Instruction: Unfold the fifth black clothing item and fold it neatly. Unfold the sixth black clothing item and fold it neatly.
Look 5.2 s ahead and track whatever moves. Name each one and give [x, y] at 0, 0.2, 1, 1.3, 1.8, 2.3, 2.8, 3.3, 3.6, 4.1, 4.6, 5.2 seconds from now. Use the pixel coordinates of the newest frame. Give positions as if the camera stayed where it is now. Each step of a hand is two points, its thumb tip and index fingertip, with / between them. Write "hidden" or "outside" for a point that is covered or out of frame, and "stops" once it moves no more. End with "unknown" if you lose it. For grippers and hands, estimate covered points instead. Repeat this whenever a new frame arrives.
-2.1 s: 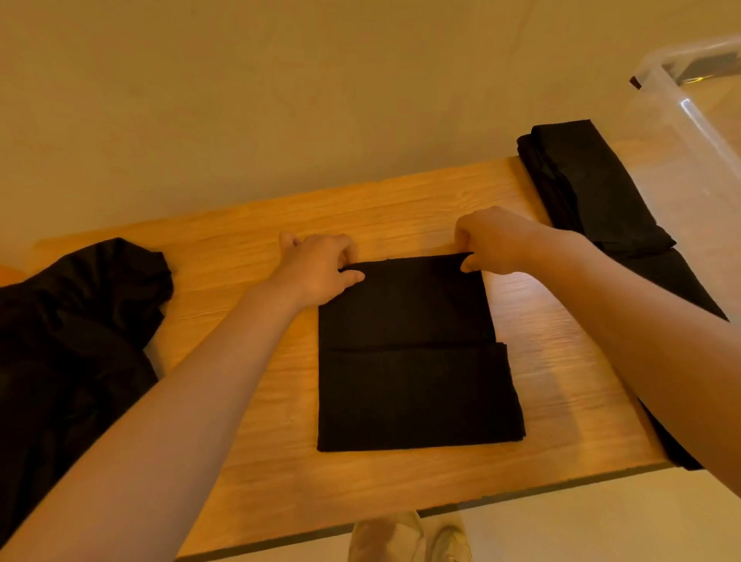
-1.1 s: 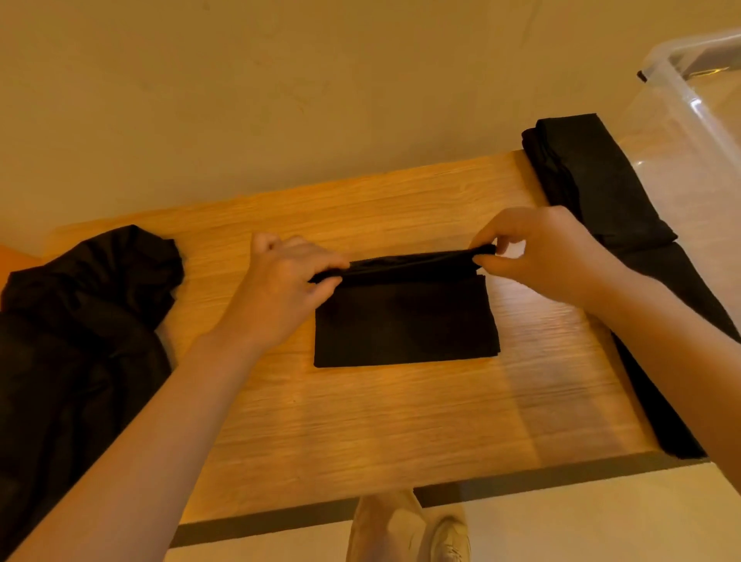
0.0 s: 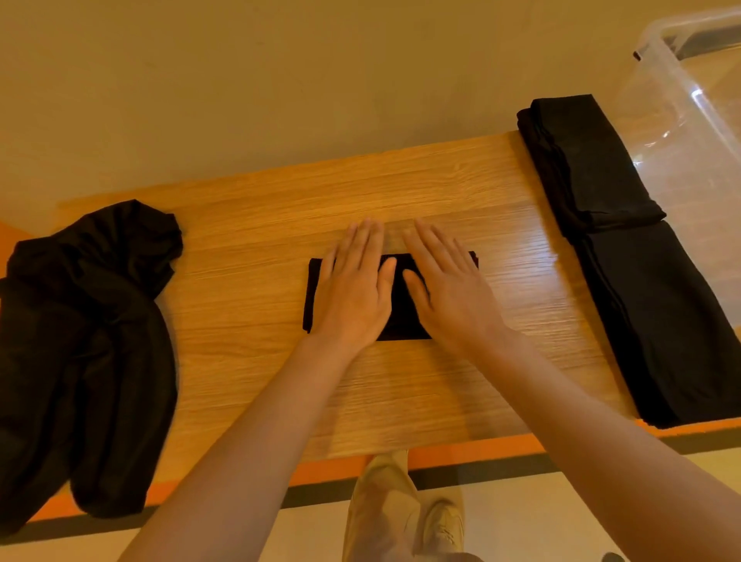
folded black garment: [399, 298] [399, 301] [423, 347] [486, 347] [701, 321] [680, 321] [701, 327] [695, 318] [695, 318] [695, 318] [695, 318] hidden
left hand: [392, 259]/[379, 223] [392, 280]/[367, 237] [377, 297]/[364, 286] [435, 285]/[425, 279] [682, 224]/[679, 169] [688, 230]/[680, 196] [707, 302]/[706, 258] [695, 304]/[689, 249] [646, 331]/[615, 274] [536, 419]/[484, 328] [134, 475]/[126, 397] outside
right hand: [408, 270]/[411, 233] [416, 293]/[433, 249] [496, 331]/[508, 333] [570, 360]/[582, 364] outside outside [689, 341]/outside [689, 345]/[736, 327] [696, 364]/[723, 323] [634, 458]/[599, 373] [202, 455]/[212, 384] [5, 515]/[26, 447]

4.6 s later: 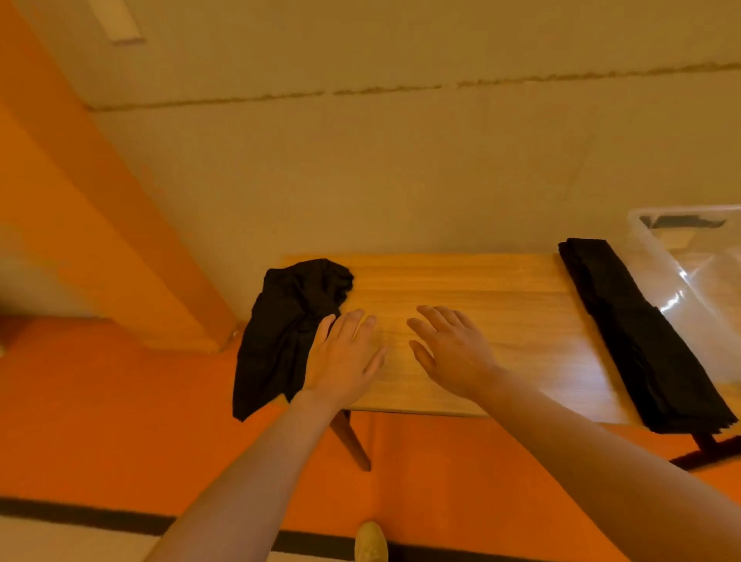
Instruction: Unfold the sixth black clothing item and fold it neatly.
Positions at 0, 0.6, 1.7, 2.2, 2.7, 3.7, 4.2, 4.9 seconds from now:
black sleeveless top: [287, 324] [287, 324] [296, 323] [301, 322] [301, 320] [297, 319] [300, 329] [297, 336]
left hand: [383, 346]/[369, 324] [260, 378]/[250, 361] [283, 332]/[286, 332] [263, 335]/[272, 327] [269, 345]/[265, 335] [254, 325]/[265, 319] [247, 329]/[254, 326] [262, 338]/[265, 355]
right hand: [411, 344]/[410, 323] [280, 382]/[285, 358] [291, 310]/[284, 319] [307, 313]/[303, 308] [291, 317]/[282, 309] [261, 344]/[257, 332] [287, 337]/[278, 325] [282, 330]/[274, 329]

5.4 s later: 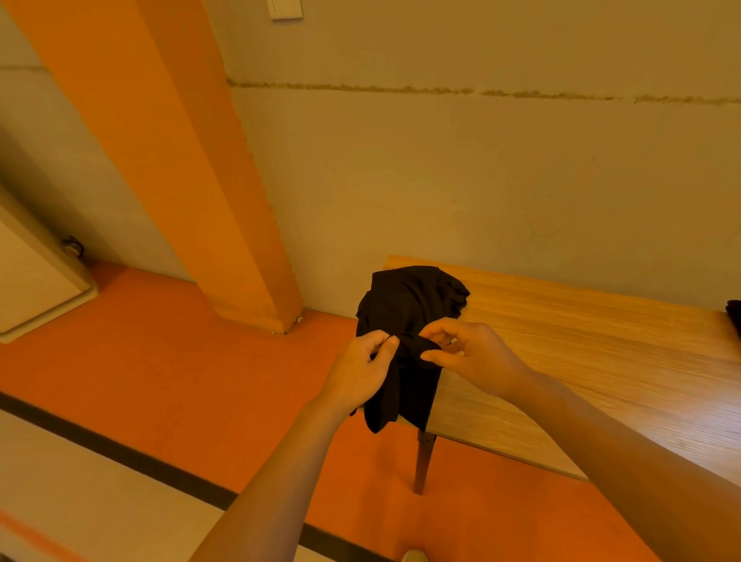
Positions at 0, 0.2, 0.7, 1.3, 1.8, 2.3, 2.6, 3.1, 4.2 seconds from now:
black sleeveless top: [408, 348] [407, 348] [408, 351] [405, 347] [402, 353] [411, 343] [417, 316] [494, 187] [651, 126]
left hand: [396, 336]/[389, 363] [396, 336]/[385, 364] [397, 337]/[397, 319] [386, 306]/[391, 313] [403, 323]/[403, 315] [405, 296]/[402, 291] [436, 207]/[432, 203] outside/[561, 1] outside
right hand: [423, 355]/[416, 337] [428, 331]/[419, 320] [428, 323]/[425, 312] [415, 326]/[406, 316] [405, 322]/[394, 323] [440, 313]/[435, 304] [483, 218]/[475, 219] [658, 20]/[654, 21] outside

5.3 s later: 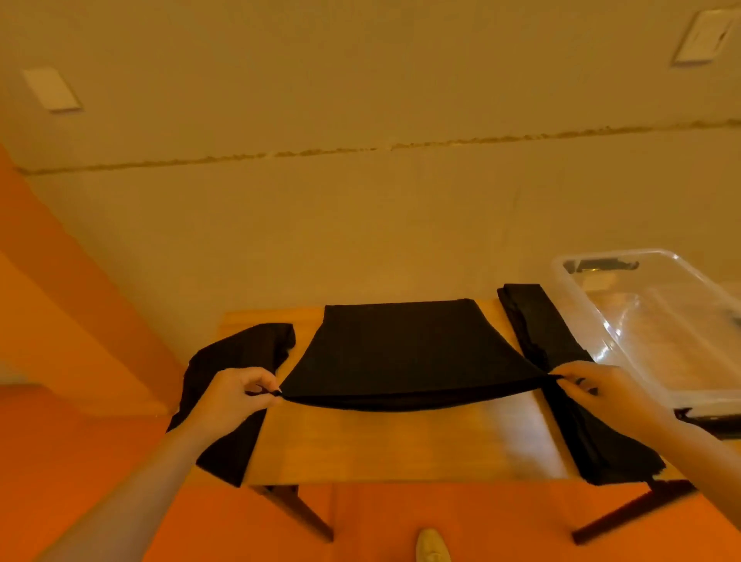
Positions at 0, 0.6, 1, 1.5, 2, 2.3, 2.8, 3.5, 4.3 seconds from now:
black sleeveless top: [405, 353] [408, 401] [415, 399] stops
left hand: [279, 403]/[277, 397] [283, 499]/[287, 496] [313, 515]/[310, 498] [348, 364]/[336, 345] [343, 330]/[329, 314] [354, 320]/[341, 307] [361, 337]/[354, 318] [351, 506]/[348, 455] [287, 529]/[314, 495]
right hand: [567, 391]/[551, 379] [560, 494]/[547, 476] [536, 506]/[521, 487] [452, 368]/[455, 344] [469, 322]/[482, 308] [460, 316]/[472, 299] [460, 332]/[463, 313] [480, 484]/[478, 444] [573, 540]/[536, 495]

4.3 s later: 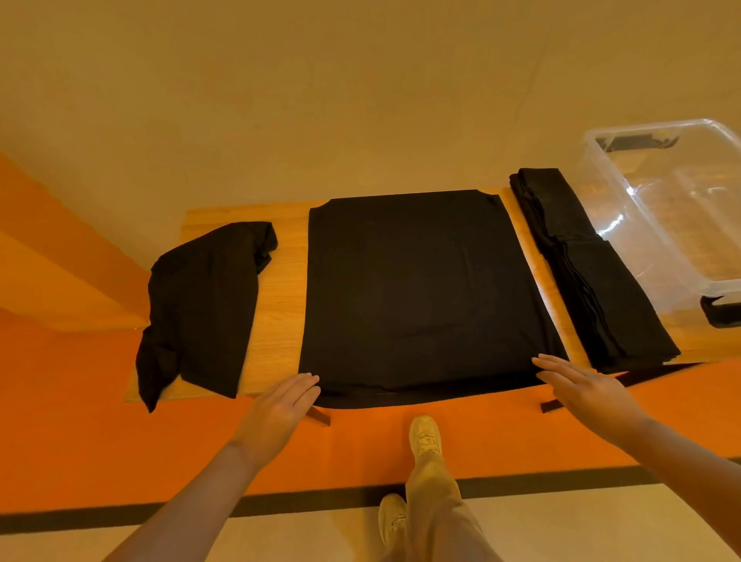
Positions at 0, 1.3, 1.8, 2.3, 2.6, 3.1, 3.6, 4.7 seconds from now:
black sleeveless top: [419, 301] [423, 298] [419, 327] [422, 313] [419, 303] [411, 271] [408, 274] [413, 285]
left hand: [292, 430]/[317, 399] [290, 395]/[301, 380] [274, 458]/[288, 442] [266, 388]/[278, 374] [272, 292]/[273, 285] [294, 196]/[292, 200] [326, 200]/[312, 191] [334, 325]/[309, 301]
right hand: [576, 420]/[544, 384] [610, 388]/[593, 371] [641, 461]/[626, 445] [628, 379]/[625, 373] [599, 274]/[588, 281] [523, 181]/[518, 190] [472, 199]/[476, 190] [488, 310]/[489, 283]

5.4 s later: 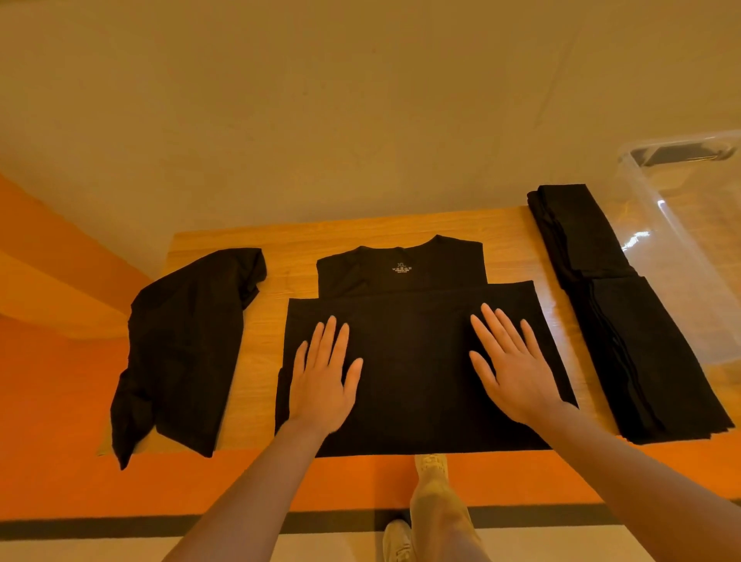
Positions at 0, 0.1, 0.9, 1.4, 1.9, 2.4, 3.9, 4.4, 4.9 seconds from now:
black sleeveless top: [417, 353] [416, 352] [419, 334] [419, 334] [421, 343] [422, 347] [418, 328] stops
left hand: [357, 358]/[341, 323] [353, 344]/[335, 310] [382, 257]/[351, 229] [374, 259]/[349, 232] [306, 281]/[305, 270] [303, 279]/[299, 275] [364, 250]/[344, 225] [389, 295]/[377, 261] [358, 366]/[340, 329]
right hand: [475, 351]/[477, 315] [478, 337]/[481, 303] [452, 286]/[460, 260] [456, 251]/[467, 225] [521, 270]/[512, 258] [527, 270]/[528, 267] [466, 236]/[474, 212] [450, 286]/[452, 257] [491, 347]/[493, 317]

